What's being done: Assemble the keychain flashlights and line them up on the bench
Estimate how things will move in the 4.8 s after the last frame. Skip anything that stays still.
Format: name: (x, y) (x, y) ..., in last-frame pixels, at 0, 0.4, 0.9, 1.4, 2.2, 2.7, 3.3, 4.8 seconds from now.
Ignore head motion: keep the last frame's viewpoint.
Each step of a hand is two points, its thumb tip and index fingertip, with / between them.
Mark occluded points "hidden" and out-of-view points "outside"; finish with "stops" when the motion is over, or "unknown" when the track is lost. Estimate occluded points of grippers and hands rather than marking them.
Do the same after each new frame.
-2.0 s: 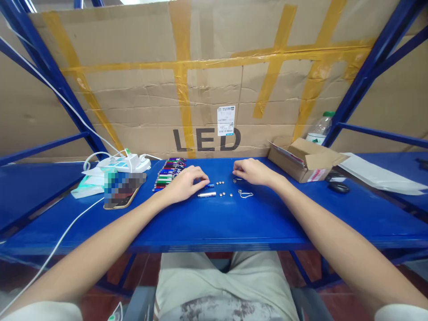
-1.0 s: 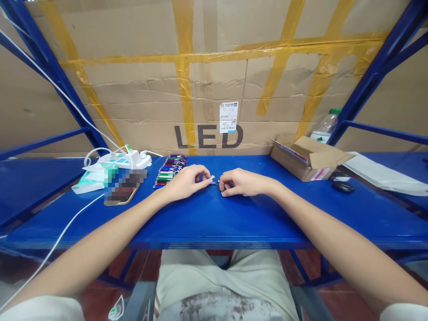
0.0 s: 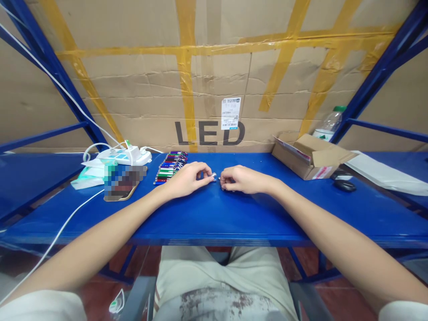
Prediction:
right hand: (226, 187)/(227, 189) (228, 191)/(229, 191) (228, 186)/(231, 190) (229, 191)/(230, 192) (235, 193)/(234, 189) (234, 190)/(233, 192) (235, 191)/(237, 188) (225, 189)/(225, 188)

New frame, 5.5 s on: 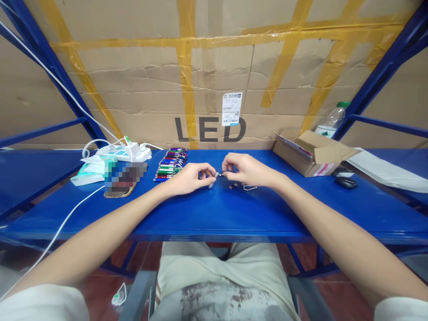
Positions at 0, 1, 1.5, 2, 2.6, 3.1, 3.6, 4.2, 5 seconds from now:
button cell battery: (230, 187) (230, 187) (230, 187) (230, 187) (230, 187) (226, 174) (219, 174) (220, 173) hidden
right hand: (228, 174)/(227, 173) (220, 175)/(221, 173) (219, 174)/(220, 172) (228, 170)/(227, 169) (233, 190)/(232, 188) (230, 177)/(229, 176) (222, 175)/(222, 174) stops

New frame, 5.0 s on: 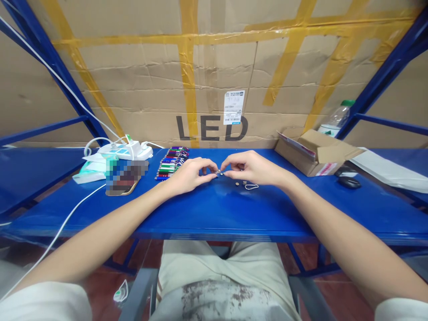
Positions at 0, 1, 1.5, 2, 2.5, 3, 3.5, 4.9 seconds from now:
button cell battery: (237, 184) (226, 173) (221, 173) (221, 173) hidden hidden hidden hidden
silver flashlight end cap: (245, 182) (245, 182) (245, 182) (245, 182) (245, 182) (245, 182) (244, 182) (221, 174)
right hand: (227, 174)/(224, 173) (229, 174)/(229, 173) (223, 174)/(224, 173) (222, 173)/(223, 174) (221, 175)/(227, 175) (236, 176)/(237, 176) (247, 185)/(249, 185) (223, 175)/(226, 176)

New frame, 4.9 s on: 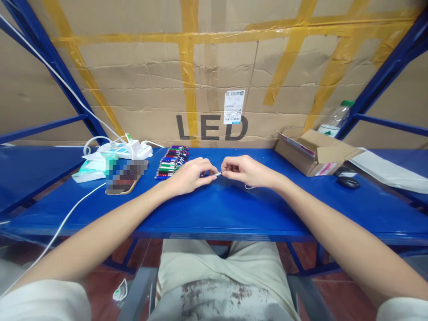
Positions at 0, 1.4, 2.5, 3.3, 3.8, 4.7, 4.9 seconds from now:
left hand: (217, 177)/(218, 176) (215, 169)/(213, 170) stops
right hand: (223, 174)/(226, 176) (217, 172)/(223, 172) (218, 167)/(223, 169) (214, 172)/(223, 174) (216, 170)/(223, 170) (221, 167)/(219, 169) (222, 167)/(219, 170)

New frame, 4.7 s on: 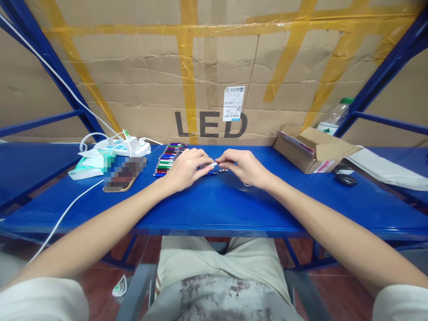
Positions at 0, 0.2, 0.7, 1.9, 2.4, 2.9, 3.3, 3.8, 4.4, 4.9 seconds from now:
right hand: (220, 164)/(218, 166) (222, 164)/(218, 167) (219, 165)/(220, 168) (223, 167)/(225, 171) (216, 171)/(225, 172) (216, 168)/(224, 170) (218, 164)/(221, 166) (221, 167)/(222, 170) (231, 171)/(237, 171) (249, 183)/(251, 184)

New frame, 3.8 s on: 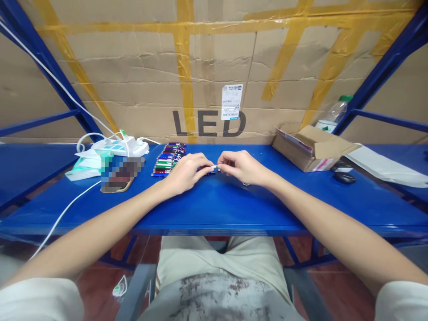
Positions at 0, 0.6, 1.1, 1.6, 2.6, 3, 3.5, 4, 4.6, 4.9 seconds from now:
metal keychain clip: (247, 184) (247, 184) (247, 183) (231, 163) (225, 162) (224, 162) (223, 161) (221, 161) stops
right hand: (220, 167)/(221, 170) (230, 170)/(235, 170) (248, 182)/(250, 183) (231, 166)/(234, 164) (224, 164)/(225, 165) (224, 165)/(224, 165) (224, 165)/(221, 165) (222, 165)/(222, 164) (219, 166)/(221, 165) (218, 166)/(222, 164)

